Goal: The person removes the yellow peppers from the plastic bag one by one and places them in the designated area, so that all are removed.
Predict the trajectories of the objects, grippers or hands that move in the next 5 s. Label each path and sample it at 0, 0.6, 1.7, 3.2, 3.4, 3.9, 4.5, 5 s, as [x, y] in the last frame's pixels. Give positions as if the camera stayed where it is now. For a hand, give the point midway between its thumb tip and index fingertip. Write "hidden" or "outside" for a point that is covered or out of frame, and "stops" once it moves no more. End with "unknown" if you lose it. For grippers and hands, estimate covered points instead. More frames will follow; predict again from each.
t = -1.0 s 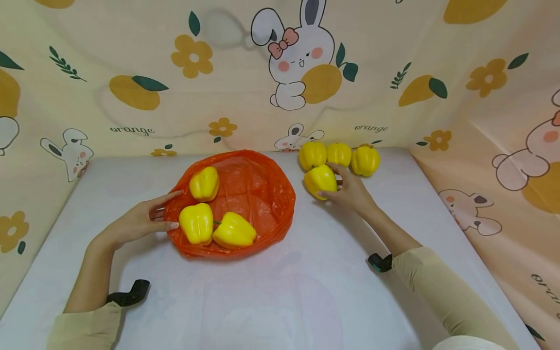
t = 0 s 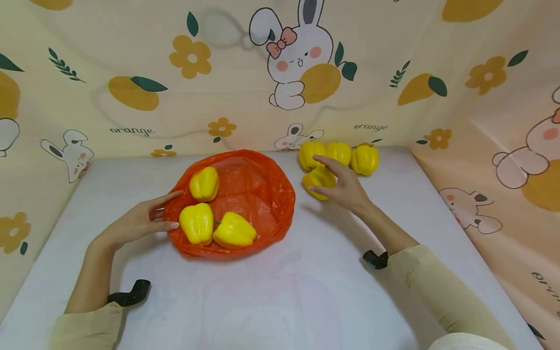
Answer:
yellow bell pepper: [235, 230] [235, 230] [235, 230] [244, 214] [246, 212] [260, 196] [282, 182] [308, 176]
right hand: [316, 174] [287, 187] [240, 224] [249, 211] [251, 207] [268, 189] [292, 174] [317, 171]

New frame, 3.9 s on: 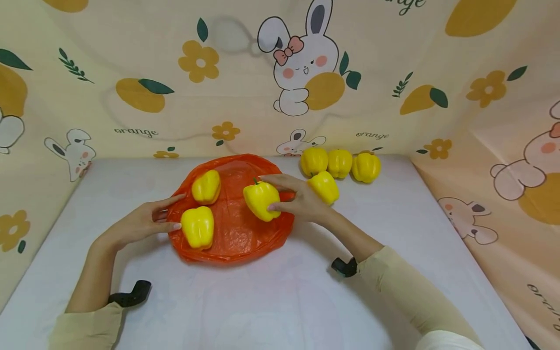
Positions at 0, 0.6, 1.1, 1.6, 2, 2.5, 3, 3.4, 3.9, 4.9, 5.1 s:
yellow bell pepper: [262, 200] [284, 187] [310, 182] [330, 180] [345, 179] [354, 184] [350, 191] [348, 190] stops
right hand: [270, 193] [294, 179] [319, 177] [341, 177] [355, 177] [363, 181] [358, 188] [355, 186] [355, 185] [332, 169] [322, 167]

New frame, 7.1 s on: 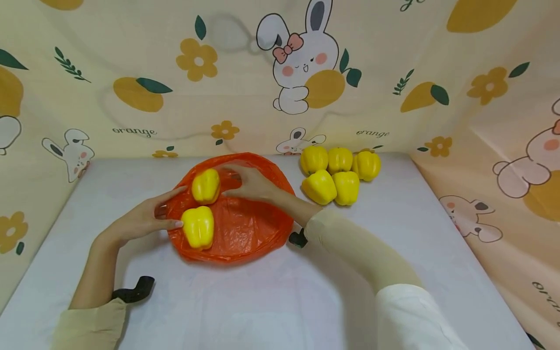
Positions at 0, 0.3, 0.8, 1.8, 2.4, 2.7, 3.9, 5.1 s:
yellow bell pepper: [206, 186] [205, 185] [205, 184] [222, 188] [239, 185] [251, 181] [308, 165] [362, 169]
right hand: [225, 181] [219, 180] [213, 181] [231, 183] [248, 181] [261, 177] [320, 163] [373, 168]

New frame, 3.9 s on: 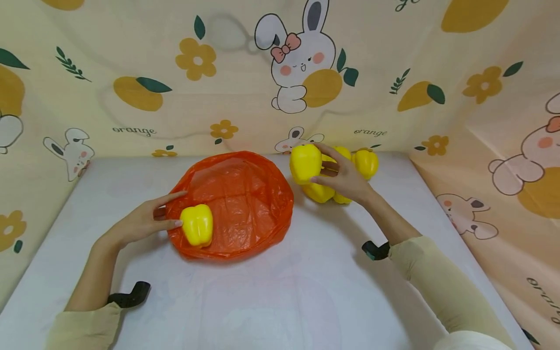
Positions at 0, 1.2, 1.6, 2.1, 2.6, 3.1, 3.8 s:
yellow bell pepper: [306, 163] [359, 167] [370, 171] [374, 180] [371, 187] stops
right hand: [318, 161] [371, 166] [382, 171] [384, 179] [381, 185] [380, 187] [379, 176]

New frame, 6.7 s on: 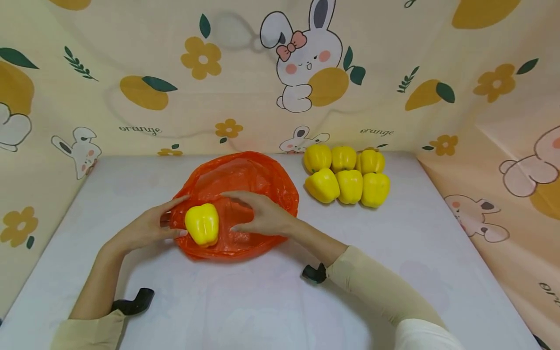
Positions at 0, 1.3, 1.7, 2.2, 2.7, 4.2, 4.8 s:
yellow bell pepper: [202, 224] [209, 220] [219, 216] [237, 208] [259, 205] [325, 209] [338, 216]
right hand: [231, 213] [215, 218] [226, 214] [245, 205] [268, 201] [335, 207] [347, 214]

